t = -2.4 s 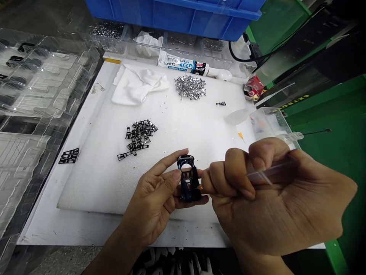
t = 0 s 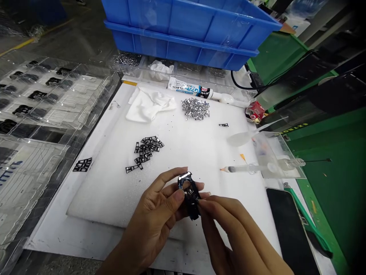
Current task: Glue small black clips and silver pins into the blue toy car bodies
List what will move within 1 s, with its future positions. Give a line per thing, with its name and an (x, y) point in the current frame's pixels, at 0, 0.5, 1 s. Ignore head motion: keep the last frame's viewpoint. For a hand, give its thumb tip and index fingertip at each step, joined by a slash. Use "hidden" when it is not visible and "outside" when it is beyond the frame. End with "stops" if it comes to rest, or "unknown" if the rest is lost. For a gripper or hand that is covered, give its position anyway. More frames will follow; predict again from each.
right hand: (212, 219)/(204, 202) (209, 218)/(194, 198) (200, 226)/(192, 197)

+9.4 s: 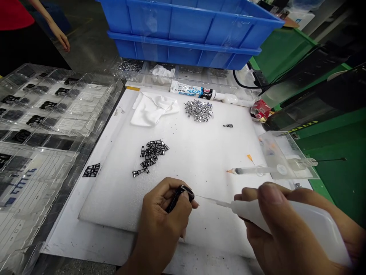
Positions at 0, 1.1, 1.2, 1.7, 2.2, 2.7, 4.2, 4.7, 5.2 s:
blue toy car body: (180, 198) (179, 200) (181, 201) (183, 200) (183, 200) (183, 200) (182, 201) (180, 197) (192, 197)
clear syringe with orange tip: (252, 170) (252, 170) (252, 170) (252, 170) (252, 170) (252, 170) (252, 170) (287, 169) (325, 187)
translucent glue squeeze bottle: (297, 223) (247, 141) (239, 140) stops
thin metal needle tool: (332, 160) (332, 160) (332, 160) (340, 158) (229, 190) (229, 192) (321, 157) stops
left hand: (190, 188)/(193, 198) (189, 189)/(192, 202) (189, 189)/(191, 201) (193, 189)/(195, 203) (195, 190)/(197, 202) (194, 191)/(197, 202) (192, 191)/(194, 205) (190, 186)/(190, 200) (188, 181)/(196, 174)
right hand: (244, 190)/(252, 205) (242, 132)/(248, 131) (237, 140)/(241, 135) (338, 153)/(344, 149) (265, 191)/(282, 173) (253, 189)/(261, 173) unknown

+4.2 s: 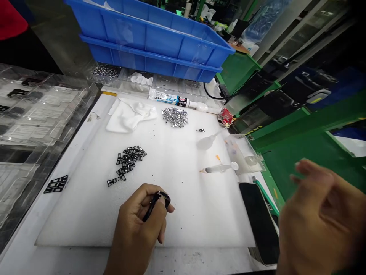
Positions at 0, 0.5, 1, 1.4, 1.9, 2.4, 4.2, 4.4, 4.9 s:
blue toy car body: (157, 204) (154, 200) (166, 199) (167, 198) (168, 197) (167, 196) (167, 198) stops
clear syringe with orange tip: (218, 169) (236, 165) (248, 174) (218, 178) (208, 173) (211, 174) hidden (229, 196) (223, 200)
left hand: (166, 193)/(168, 206) (164, 189)/(164, 201) (162, 184)/(170, 176) (161, 191)/(165, 169) (163, 190)/(166, 171) (161, 189)/(164, 170) (162, 193)/(166, 170) stops

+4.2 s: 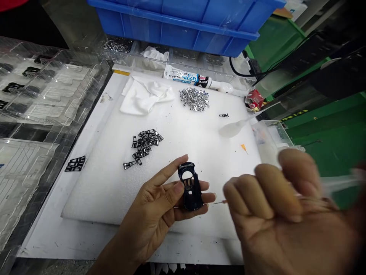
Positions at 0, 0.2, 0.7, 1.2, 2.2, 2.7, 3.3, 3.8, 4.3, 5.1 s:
blue toy car body: (190, 186) (191, 187) (191, 188) (191, 187) (190, 187) (194, 192) (192, 189) (193, 194) (187, 191) (178, 187)
clear syringe with orange tip: hidden (275, 192) (268, 197) (270, 195) (264, 176) (261, 167) stops
small black clip: hidden hidden hidden hidden hidden hidden hidden hidden (155, 135) (211, 183)
left hand: (185, 181)/(187, 156) (185, 183)/(187, 157) (186, 182)/(187, 157) (186, 181)/(187, 157) (188, 181)/(188, 157) (194, 193)/(195, 166) (191, 189)/(192, 163) (190, 193)/(194, 167) outside/(244, 267) (168, 177)/(174, 152)

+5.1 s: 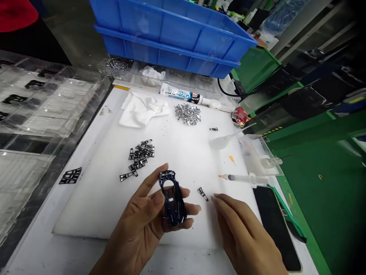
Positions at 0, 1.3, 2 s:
blue toy car body: (172, 199) (183, 199) (195, 213)
small black clip: (203, 194) (182, 202) hidden
left hand: (163, 189)/(169, 166) (177, 200)/(178, 177) (190, 221)/(179, 201)
right hand: (223, 219)/(211, 200) (197, 221)/(186, 211) (210, 217)/(213, 201)

